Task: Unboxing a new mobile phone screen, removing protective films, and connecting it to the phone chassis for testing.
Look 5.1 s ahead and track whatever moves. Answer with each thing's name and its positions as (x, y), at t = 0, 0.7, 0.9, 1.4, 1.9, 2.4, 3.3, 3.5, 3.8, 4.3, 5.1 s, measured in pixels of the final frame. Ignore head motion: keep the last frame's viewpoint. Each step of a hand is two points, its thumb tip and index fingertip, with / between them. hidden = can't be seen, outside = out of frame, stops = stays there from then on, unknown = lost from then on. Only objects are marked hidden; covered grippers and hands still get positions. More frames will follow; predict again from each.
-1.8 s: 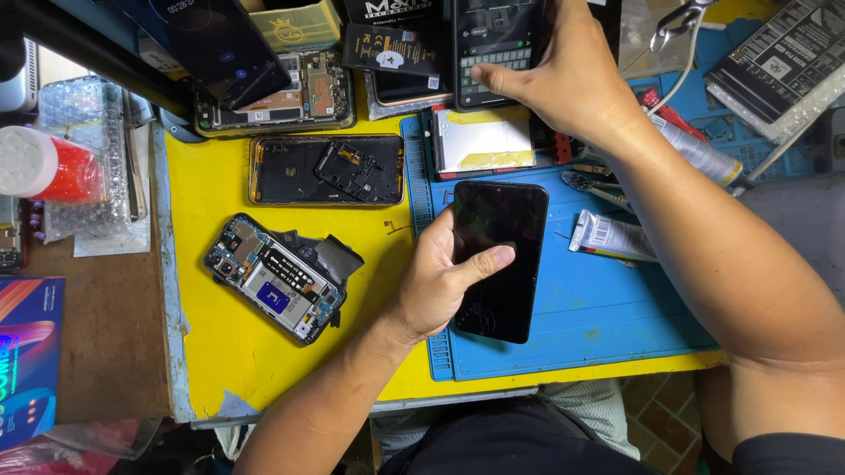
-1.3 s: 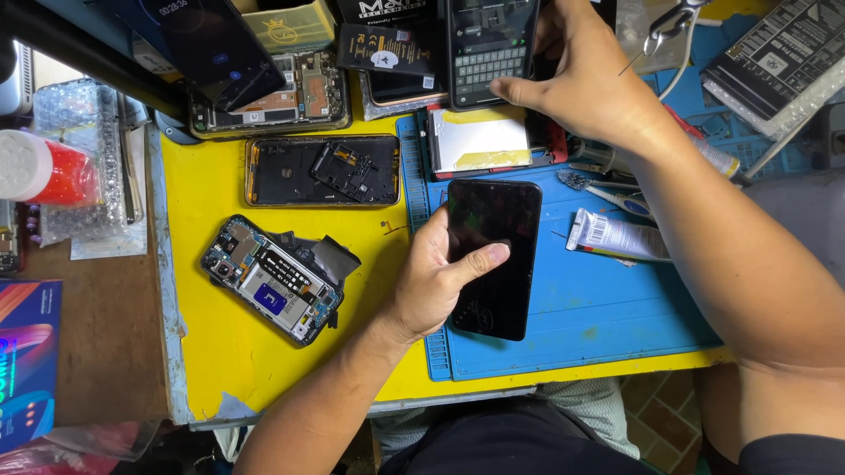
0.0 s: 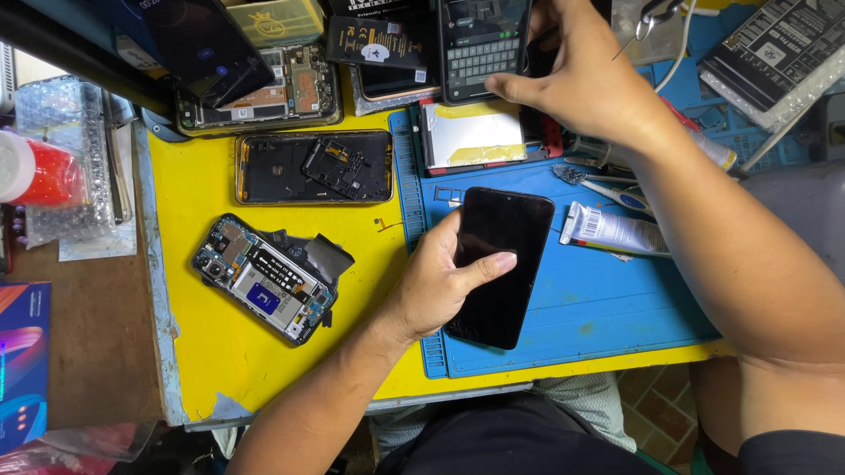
black Infinix smartphone without back cover: (499, 268) (497, 266) (498, 266) (497, 266) (498, 266) (485, 260) (489, 242) (492, 253) (489, 253) (496, 270) (491, 262)
left hand: (512, 259)/(506, 214) (510, 258)/(504, 213) (510, 257)/(504, 214) (509, 257)/(504, 212) (511, 258)/(505, 214) (498, 238)/(492, 195) (513, 227)/(511, 199) (515, 231)/(517, 210) (511, 232)/(512, 205) (519, 257)/(504, 242) (525, 253)/(508, 250)
right hand: (495, 79)/(532, 32) (503, 70)/(529, 37) (505, 65)/(530, 38) (520, 49)/(525, 38) (525, 30)/(534, 32) (630, 430)/(641, 423) (510, 267)/(515, 235) (526, 265)/(522, 245) (527, 267)/(527, 248) (535, 283)/(532, 279) (538, 287)/(537, 282)

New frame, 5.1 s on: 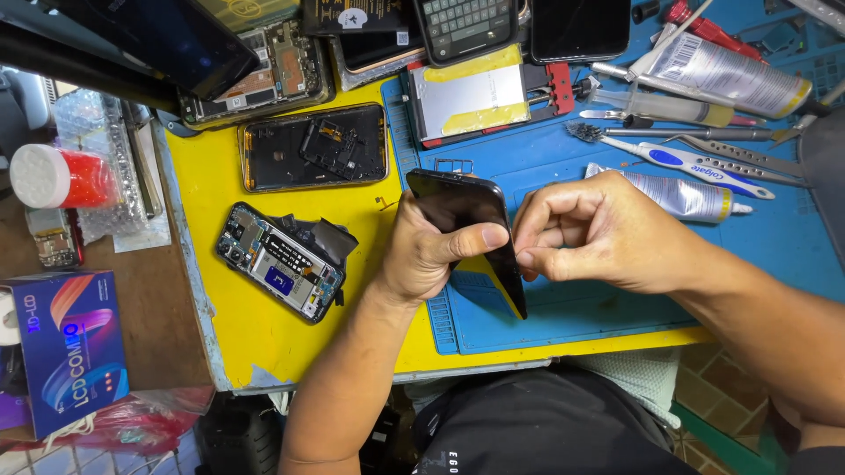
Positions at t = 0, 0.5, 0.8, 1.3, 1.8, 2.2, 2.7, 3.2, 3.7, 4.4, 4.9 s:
black Infinix smartphone without back cover: (473, 243) (469, 244) (467, 243) (467, 245) (468, 244) (469, 245) (469, 245) (468, 246) (471, 234) (505, 180) (501, 186)
left hand: (505, 234)/(489, 229) (502, 229)/(494, 208) (501, 232)/(495, 218) (497, 235)/(492, 227) (506, 228)/(503, 203) (507, 229)/(504, 204) (508, 231)/(504, 205) (508, 234)/(505, 207) (491, 207)/(489, 185) (480, 204)/(479, 216) (468, 200)/(427, 235)
right hand: (529, 267)/(527, 262) (522, 262)/(525, 259) (521, 259)/(524, 257) (521, 260)/(527, 255) (518, 261)/(516, 255) (517, 262)/(515, 257) (516, 262)/(516, 257) (517, 262)/(517, 256) (528, 224)/(527, 226) (540, 188)/(547, 168) (540, 191)/(549, 173)

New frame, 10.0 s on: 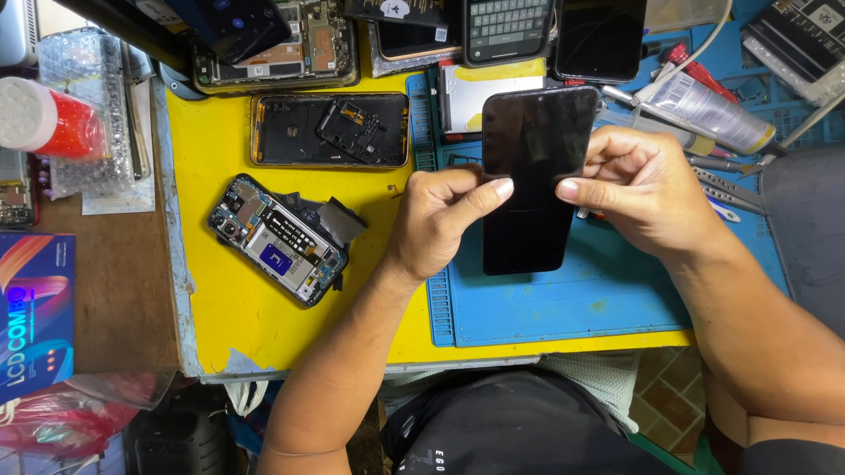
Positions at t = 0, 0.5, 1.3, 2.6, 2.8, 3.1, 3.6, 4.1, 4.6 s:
left hand: (507, 187)/(457, 223) (506, 189)/(454, 224) (507, 190)/(458, 223) (507, 190)/(460, 226) (506, 190)/(457, 225) (506, 190)/(456, 225) (503, 187)/(492, 223) (495, 51)/outside (453, 3)/outside
right hand: (563, 193)/(569, 174) (564, 194)/(569, 174) (565, 197)/(565, 173) (563, 197)/(564, 172) (563, 196)/(565, 173) (562, 194)/(569, 177) (556, 195)/(559, 176) (548, 195)/(548, 174) (549, 193)/(551, 172)

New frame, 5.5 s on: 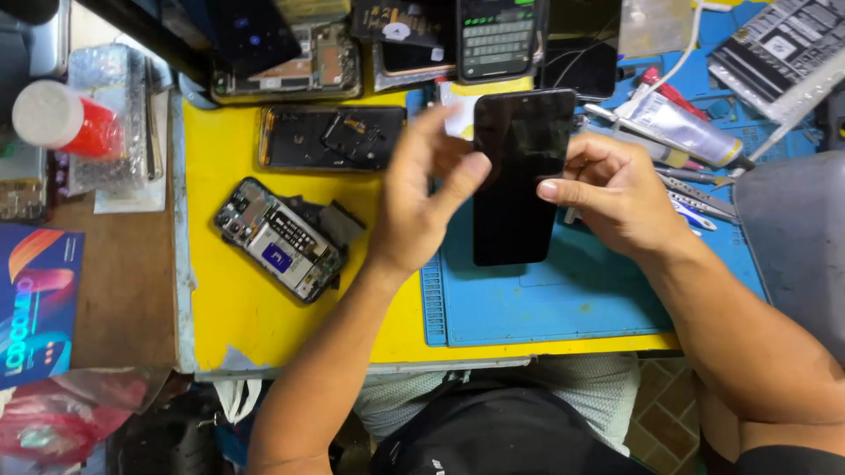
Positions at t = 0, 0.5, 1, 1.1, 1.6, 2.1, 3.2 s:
black Infinix smartphone without back cover: (520, 178) (468, 190) (504, 213) (512, 218) (518, 222) (504, 216) (498, 206)
left hand: (481, 164)/(466, 116) (448, 162)/(531, 163) (480, 192)/(535, 219) (493, 203)/(531, 242) (515, 218)/(557, 210) (505, 201)/(539, 212) (491, 184)/(529, 192)
right hand: (542, 192)/(547, 172) (530, 218)/(522, 199) (534, 218)/(540, 199) (537, 221)/(542, 200) (532, 220)/(542, 213) (519, 222)/(528, 193) (546, 195)/(559, 186)

